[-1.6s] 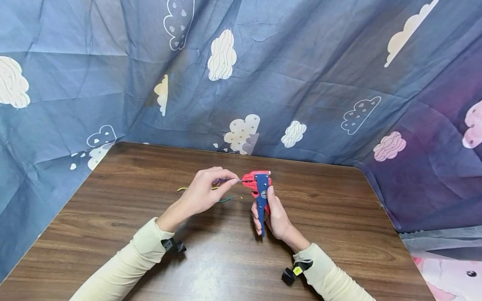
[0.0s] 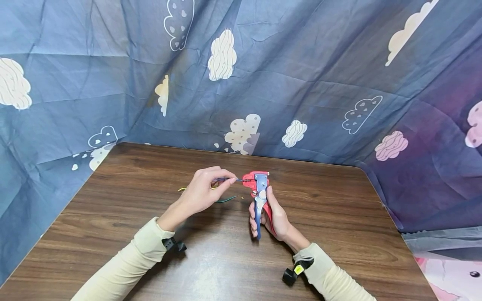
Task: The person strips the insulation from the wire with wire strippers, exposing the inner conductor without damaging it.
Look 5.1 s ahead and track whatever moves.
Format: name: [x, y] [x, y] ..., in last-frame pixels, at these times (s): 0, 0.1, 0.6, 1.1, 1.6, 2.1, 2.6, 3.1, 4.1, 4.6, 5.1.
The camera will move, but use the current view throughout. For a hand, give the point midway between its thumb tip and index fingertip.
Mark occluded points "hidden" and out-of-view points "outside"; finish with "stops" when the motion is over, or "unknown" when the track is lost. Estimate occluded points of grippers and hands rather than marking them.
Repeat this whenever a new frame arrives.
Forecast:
thin blue wire: [222, 180] [222, 180] [223, 180] [223, 179] [222, 178] [222, 178] [223, 178] [223, 179] [216, 175] [211, 179] [203, 182]
left hand: [243, 181] [244, 181] [245, 182] [244, 180] [244, 180] [244, 180] [244, 180] [244, 181] [235, 175] [231, 180] [222, 182]

